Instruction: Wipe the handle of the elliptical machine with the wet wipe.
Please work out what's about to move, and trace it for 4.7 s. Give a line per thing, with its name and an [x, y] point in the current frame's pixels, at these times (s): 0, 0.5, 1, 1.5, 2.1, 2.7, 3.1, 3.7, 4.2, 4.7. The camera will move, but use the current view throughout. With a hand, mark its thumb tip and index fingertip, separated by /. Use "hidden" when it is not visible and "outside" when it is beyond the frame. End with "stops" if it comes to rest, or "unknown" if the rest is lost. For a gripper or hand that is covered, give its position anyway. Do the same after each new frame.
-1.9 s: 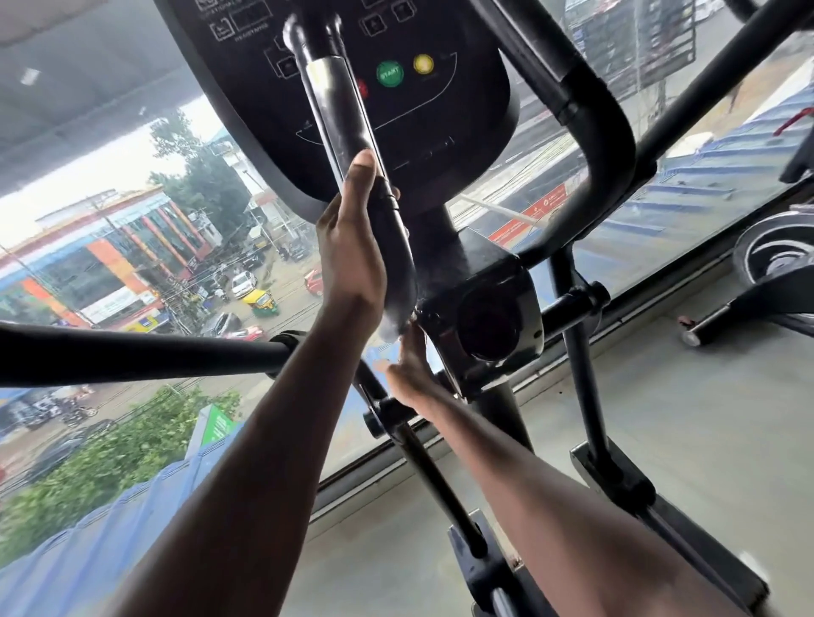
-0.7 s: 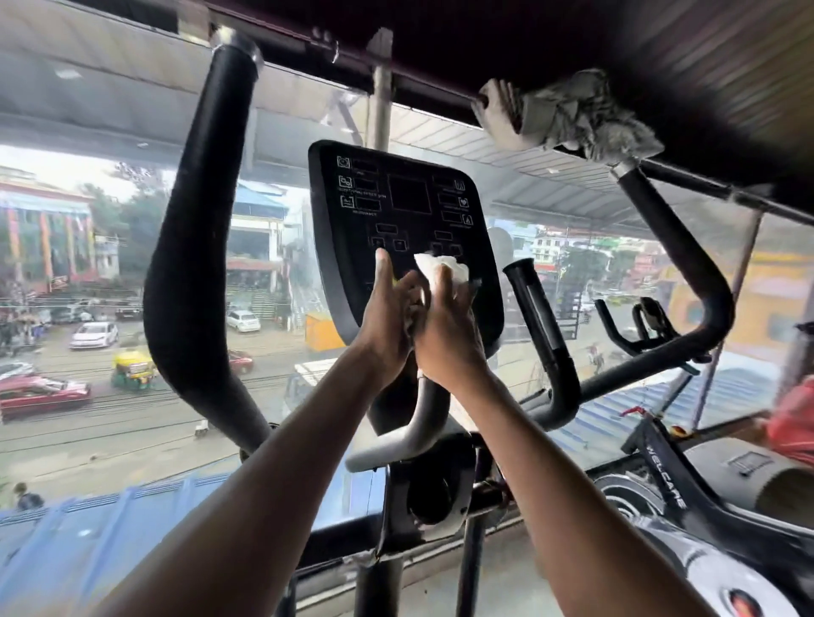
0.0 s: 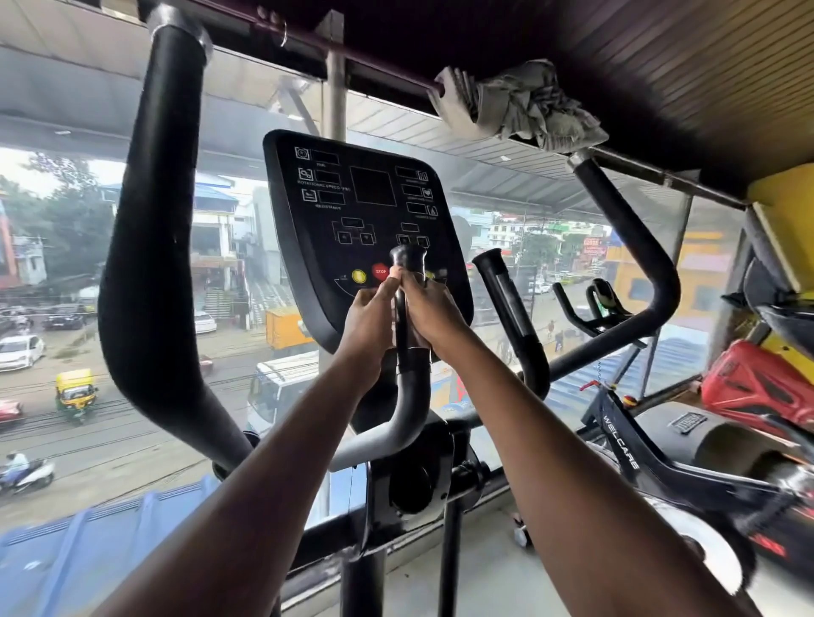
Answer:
white wet wipe: [425, 263] [443, 305] [531, 293] [503, 253] [495, 258] [510, 273] [488, 298] [531, 318] [521, 296] [484, 250]
left hand: [401, 269]/[404, 294] [435, 268]/[430, 268] [512, 305]/[527, 299] [455, 256]/[487, 271] [474, 263]/[491, 281] [460, 266]/[494, 286] [468, 270]/[497, 290] [511, 323]/[522, 326] [472, 280]/[495, 290] [460, 275]/[491, 281]
right hand: [397, 266]/[387, 290] [458, 274]/[440, 292] [537, 304]/[531, 285] [490, 308]/[503, 253] [483, 310]/[498, 260] [484, 303]/[498, 289] [483, 360]/[492, 298] [497, 366]/[528, 325] [520, 300]/[521, 316] [490, 263]/[482, 248]

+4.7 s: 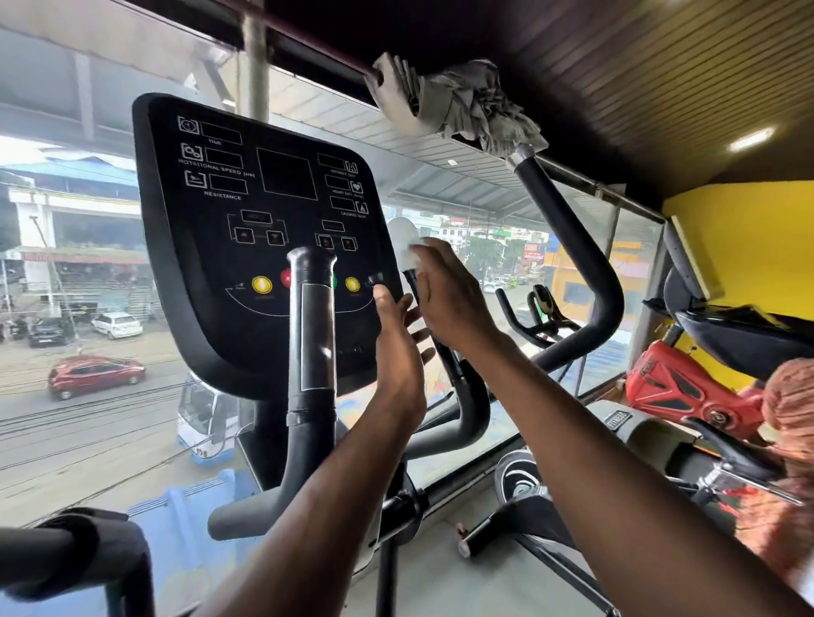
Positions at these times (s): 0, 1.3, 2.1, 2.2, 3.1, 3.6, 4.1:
white wet wipe: [413, 254] [461, 348] [460, 401] [446, 422] [457, 406] [454, 420] [409, 426]
left hand: [380, 286]/[422, 293] [416, 338]/[462, 351] [446, 420]/[461, 430] [449, 436]/[462, 430] [452, 426]/[461, 415] [447, 444]/[460, 452] [420, 437]/[432, 443]
right hand: [420, 271]/[411, 253] [470, 384]/[466, 373] [467, 427]/[463, 427] [454, 445]/[450, 442] [472, 378]/[464, 394] [484, 389]/[472, 398] [484, 388]/[469, 396]

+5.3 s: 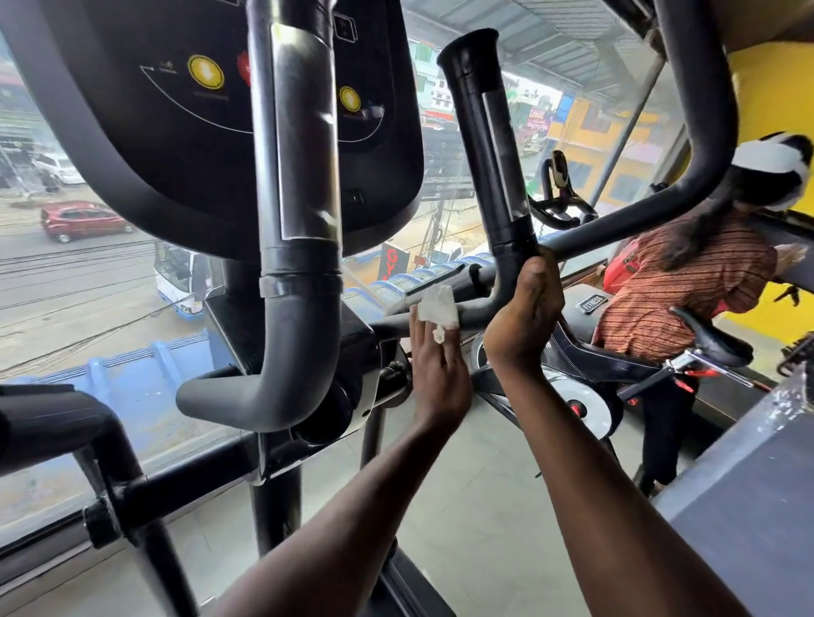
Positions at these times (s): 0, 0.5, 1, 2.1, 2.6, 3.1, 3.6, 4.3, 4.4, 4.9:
white wet wipe: [438, 308] [423, 301] [455, 299] hidden hidden [509, 305] hidden hidden hidden [526, 225]
left hand: [439, 325]/[432, 302] [427, 311]/[438, 317] [444, 318]/[465, 322] [505, 189]/[528, 222] [542, 171]/[506, 205] [534, 205]/[514, 210] [533, 234]/[536, 243] [530, 239]/[532, 261] [537, 239]/[538, 261] [520, 123]/[545, 183]
right hand: [531, 265]/[506, 268] [532, 265]/[502, 271] [536, 263]/[518, 253] [503, 313]/[517, 241] [536, 223]/[498, 249] [511, 317]/[497, 291] [431, 353]/[456, 314] [432, 339]/[422, 315] [464, 334]/[439, 312] [542, 248]/[534, 204]

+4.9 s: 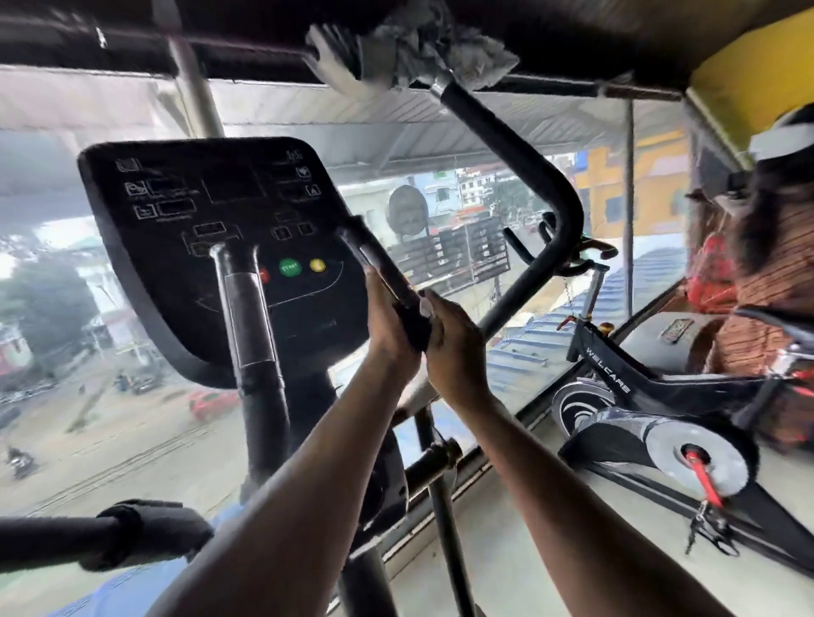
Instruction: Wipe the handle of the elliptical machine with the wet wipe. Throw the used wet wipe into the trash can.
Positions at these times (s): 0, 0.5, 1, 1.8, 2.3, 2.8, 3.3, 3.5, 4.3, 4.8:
white wet wipe: [425, 307] [371, 228] [337, 230] [400, 277] [489, 423] hidden hidden hidden hidden hidden
left hand: [379, 257]/[422, 278] [297, 243]/[364, 254] [285, 234]/[342, 240] [357, 271]/[386, 281] [497, 454]/[503, 450] unknown
right hand: [439, 318]/[427, 291] [346, 262]/[367, 225] [332, 287]/[326, 254] [417, 319]/[387, 283] [504, 443]/[488, 410] unknown

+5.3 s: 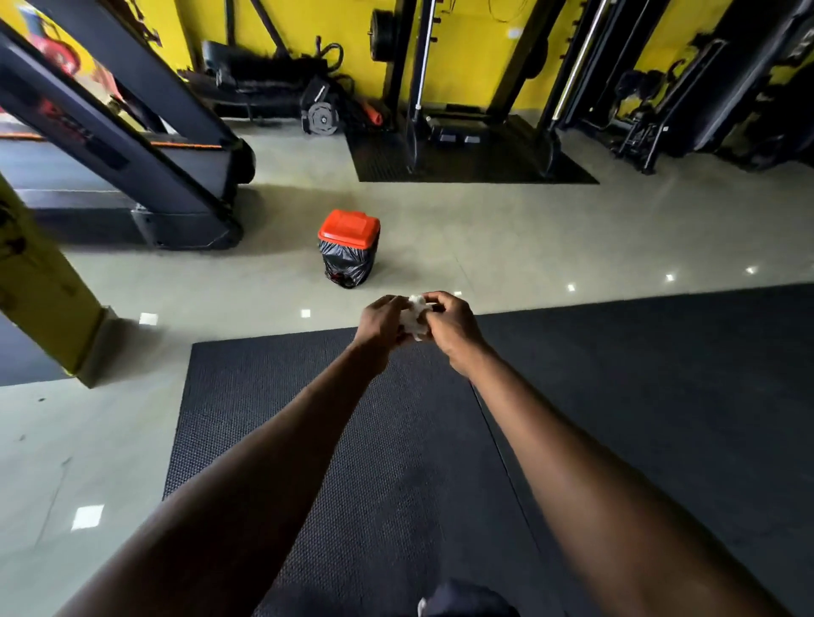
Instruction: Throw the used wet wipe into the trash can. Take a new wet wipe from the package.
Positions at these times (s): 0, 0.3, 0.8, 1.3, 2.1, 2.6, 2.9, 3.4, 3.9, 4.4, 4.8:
white wet wipe: [415, 318] [401, 249] [391, 182] [342, 137] [340, 171] [343, 207] [344, 205] hidden hidden hidden hidden
left hand: [406, 304]/[413, 304] [395, 245]/[400, 242] [383, 177]/[386, 173] [337, 138]/[338, 131] [337, 173]/[337, 168] [342, 202]/[344, 204] [344, 198]/[342, 204] [342, 160]/[344, 158] [346, 136]/[348, 139] [284, 92]/[285, 89] [138, 67]/[139, 65]
right hand: [412, 305]/[413, 296] [400, 246]/[397, 238] [388, 175]/[389, 174] [339, 132]/[343, 132] [338, 171]/[340, 169] [343, 206]/[344, 210] [343, 202]/[343, 208] [347, 173]/[346, 174] [354, 147]/[350, 146] [289, 98]/[288, 97] [153, 74]/[154, 73]

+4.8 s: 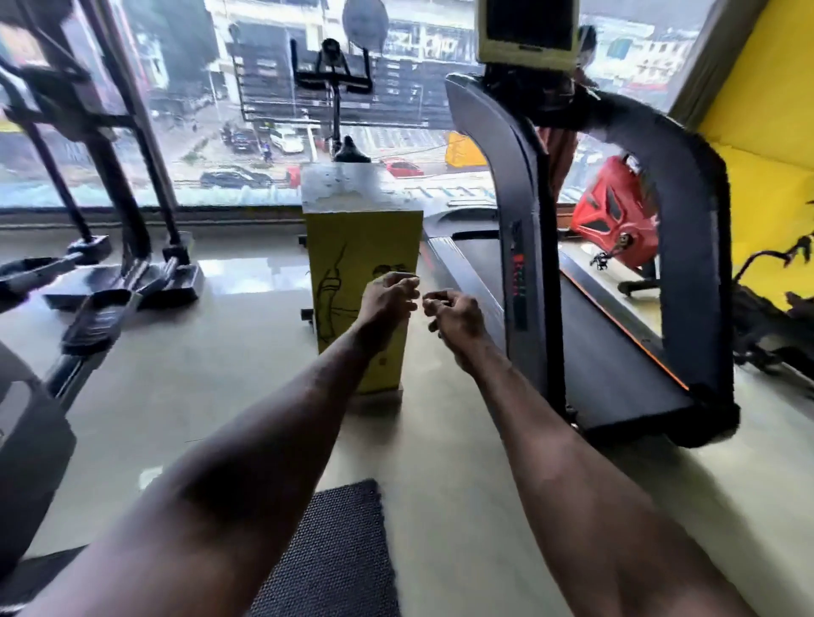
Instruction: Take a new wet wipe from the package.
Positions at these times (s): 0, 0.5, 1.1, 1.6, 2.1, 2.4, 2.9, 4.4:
left hand: [402, 282]/[408, 281] [95, 255]/[102, 253] outside outside outside outside outside outside
right hand: [416, 298]/[412, 298] [121, 260]/[113, 260] outside outside outside outside outside outside

